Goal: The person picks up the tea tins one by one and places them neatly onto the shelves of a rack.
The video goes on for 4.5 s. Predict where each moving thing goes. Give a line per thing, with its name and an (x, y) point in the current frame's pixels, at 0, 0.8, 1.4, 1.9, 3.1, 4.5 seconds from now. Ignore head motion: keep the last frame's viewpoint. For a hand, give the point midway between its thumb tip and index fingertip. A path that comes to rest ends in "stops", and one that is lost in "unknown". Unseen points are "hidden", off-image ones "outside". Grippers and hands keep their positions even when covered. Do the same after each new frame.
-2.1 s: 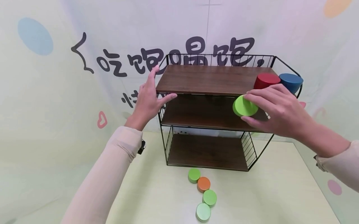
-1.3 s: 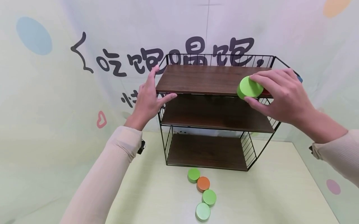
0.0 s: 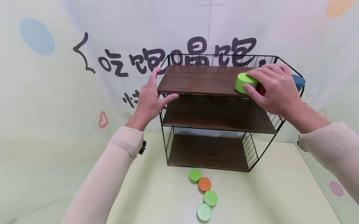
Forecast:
right hand: (241, 80) (246, 79) (246, 98) (235, 121) (220, 160) (211, 192)

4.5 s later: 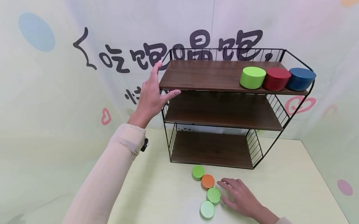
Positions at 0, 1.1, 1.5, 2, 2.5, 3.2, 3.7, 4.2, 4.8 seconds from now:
lime green round tea tin: (214, 196) (213, 196) (213, 196) (214, 195) (215, 192) (219, 178) (219, 164) (220, 149) (223, 128)
right hand: (214, 189) (209, 196) (207, 196) (209, 195) (211, 192) (214, 179) (214, 166) (216, 151) (218, 131)

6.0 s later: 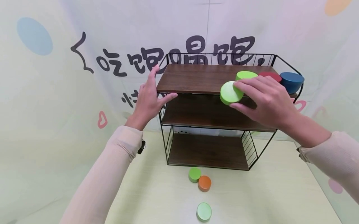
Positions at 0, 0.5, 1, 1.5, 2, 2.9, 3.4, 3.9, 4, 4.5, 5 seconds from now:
lime green round tea tin: (232, 93) (231, 85) (229, 81) stops
right hand: (227, 95) (227, 86) (226, 81) (224, 81) (225, 83) (226, 117) (221, 141) (212, 164) (211, 168) (204, 185) (200, 197)

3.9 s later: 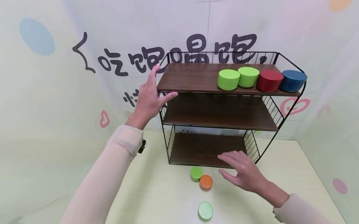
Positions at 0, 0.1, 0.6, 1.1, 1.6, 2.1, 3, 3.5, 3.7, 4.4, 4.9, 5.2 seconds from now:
lime green round tea tin: (205, 211) (205, 211) (205, 211) (205, 211) (205, 211) (204, 212) (203, 199) (205, 190) (206, 186) (209, 166) (210, 155) (211, 145)
right hand: (213, 163) (212, 168) (205, 184) (201, 196) (198, 210) (197, 213) (198, 199) (199, 191) (201, 187) (204, 168) (205, 158) (205, 149)

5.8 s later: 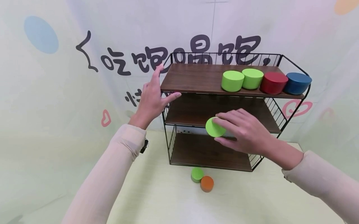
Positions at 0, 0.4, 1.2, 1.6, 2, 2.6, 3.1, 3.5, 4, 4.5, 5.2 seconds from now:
lime green round tea tin: (215, 127) (214, 110) (216, 84) (213, 80) stops
right hand: (208, 130) (207, 113) (208, 86) (206, 81) (205, 79) (206, 78) (212, 78) (211, 96) (204, 122) (203, 141) (201, 158)

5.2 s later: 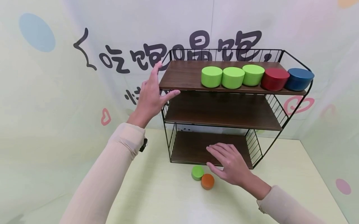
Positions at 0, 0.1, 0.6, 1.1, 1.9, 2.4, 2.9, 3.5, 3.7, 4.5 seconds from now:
orange round tea tin: (208, 182) (208, 182) (208, 182) (208, 182) (207, 181) (207, 181) (207, 181) (207, 182) (206, 181) (201, 176)
right hand: (201, 156) (201, 158) (201, 167) (201, 178) (202, 181) (202, 182) (202, 182) (202, 181) (202, 181) (196, 177)

